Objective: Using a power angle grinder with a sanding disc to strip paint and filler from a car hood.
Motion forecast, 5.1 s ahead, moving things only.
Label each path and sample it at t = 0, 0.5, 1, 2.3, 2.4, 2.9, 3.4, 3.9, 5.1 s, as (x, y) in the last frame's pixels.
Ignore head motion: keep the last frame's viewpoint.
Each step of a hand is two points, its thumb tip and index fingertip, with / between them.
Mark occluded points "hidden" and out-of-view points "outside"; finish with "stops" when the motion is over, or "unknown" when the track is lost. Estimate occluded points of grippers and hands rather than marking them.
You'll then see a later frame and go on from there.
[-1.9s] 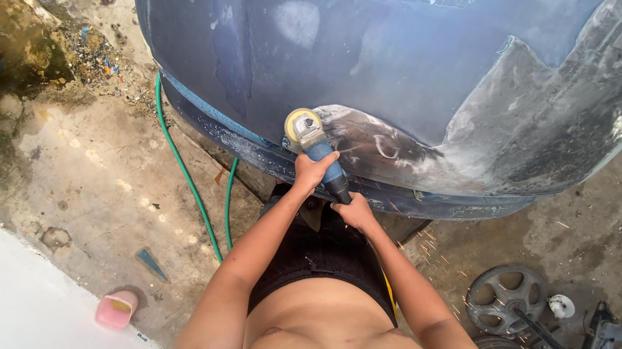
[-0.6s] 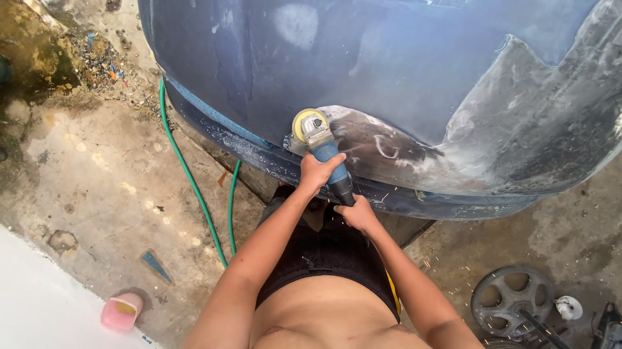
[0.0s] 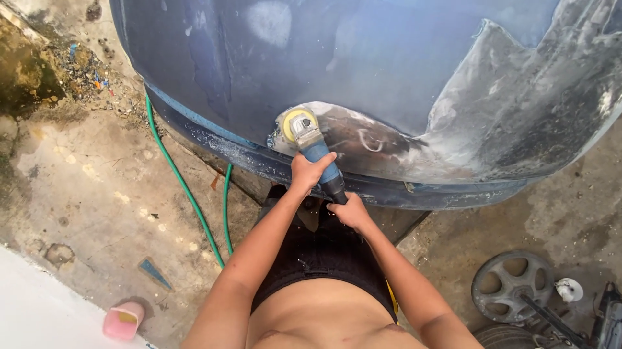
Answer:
blue angle grinder with yellow sanding disc: (316, 152) (315, 155) (321, 152) (318, 152) (320, 153) (321, 154) (322, 149) (325, 159) (319, 179)
left hand: (340, 153)/(314, 152) (342, 156)/(314, 154) (346, 152)/(318, 151) (344, 151)/(318, 152) (346, 151)/(321, 153) (349, 149)/(319, 154) (348, 147)/(320, 151) (353, 160)/(325, 159) (328, 198)/(317, 176)
right hand: (329, 206)/(333, 210) (331, 208)/(336, 210) (336, 206)/(339, 207) (341, 204)/(342, 202) (347, 204)/(348, 202) (351, 203)/(352, 200) (343, 204)/(344, 200) (345, 210)/(349, 209) (313, 220)/(317, 228)

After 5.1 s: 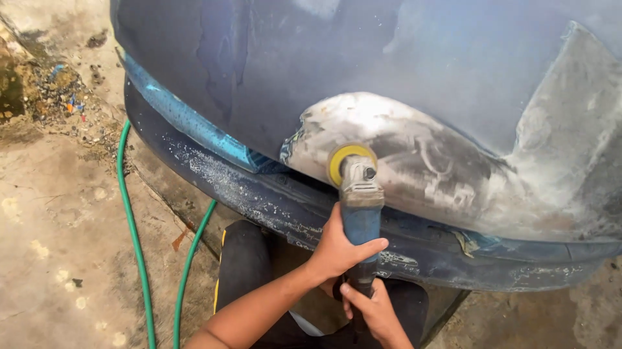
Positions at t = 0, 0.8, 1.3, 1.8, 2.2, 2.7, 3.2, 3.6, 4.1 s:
blue angle grinder with yellow sanding disc: (361, 213) (331, 225) (317, 202) (304, 190) (313, 195) (312, 186) (311, 186) (307, 187) (307, 190)
left hand: (383, 241)/(360, 206) (345, 255)/(327, 209) (315, 231)/(332, 197) (314, 217)/(325, 187) (317, 226)/(331, 186) (307, 213)/(324, 174) (311, 214)/(326, 180) (311, 214)/(323, 184) (311, 218)/(322, 188)
right hand: (341, 286)/(346, 301) (307, 282)/(315, 307) (292, 260)/(293, 284) (275, 243)/(276, 270) (286, 249)/(286, 275) (289, 246)/(289, 268) (290, 248)/(289, 267) (286, 251)/(287, 271) (288, 256)/(289, 274)

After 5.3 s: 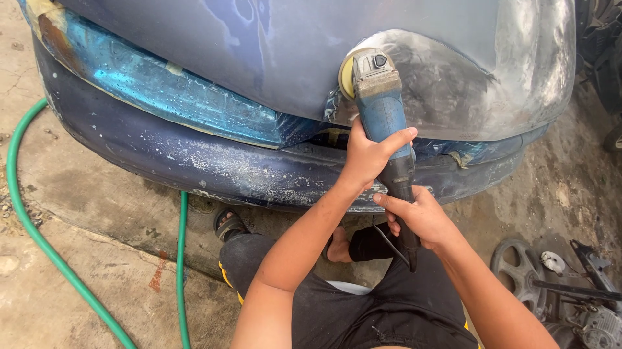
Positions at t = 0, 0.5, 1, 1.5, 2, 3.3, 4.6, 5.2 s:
blue angle grinder with yellow sanding disc: (382, 119) (380, 133) (378, 140) (380, 133) (379, 135) (371, 152) (369, 159) (367, 160)
left hand: (420, 132)/(385, 117) (420, 144)/(382, 125) (424, 151)/(381, 131) (425, 145)/(382, 124) (427, 146)/(380, 123) (408, 162)/(365, 143) (402, 171)/(367, 146) (400, 171)/(367, 150)
right hand: (375, 196)/(388, 211) (378, 208)/(390, 225) (375, 213)/(390, 234) (377, 207)/(388, 225) (377, 211)/(388, 227) (379, 227)/(390, 240) (381, 226)/(395, 244) (381, 228)/(397, 244)

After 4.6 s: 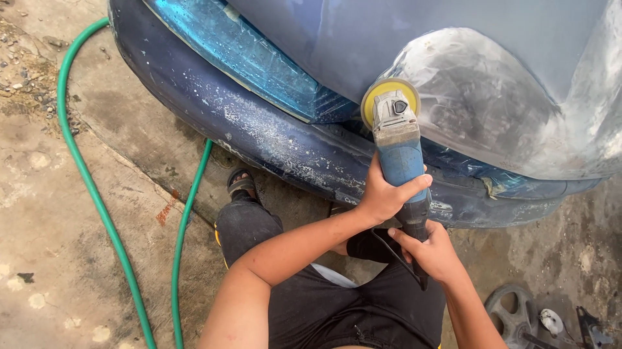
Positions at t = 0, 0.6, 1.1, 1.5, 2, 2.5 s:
blue angle grinder with yellow sanding disc: (400, 159) (399, 159) (396, 164) (390, 169) stops
left hand: (432, 180)/(402, 146) (430, 180)/(402, 149) (424, 181)/(402, 159) (418, 186)/(398, 163) stops
right hand: (391, 229)/(400, 250) (391, 231)/(402, 251) (391, 236)/(410, 253) (391, 239)/(408, 257) stops

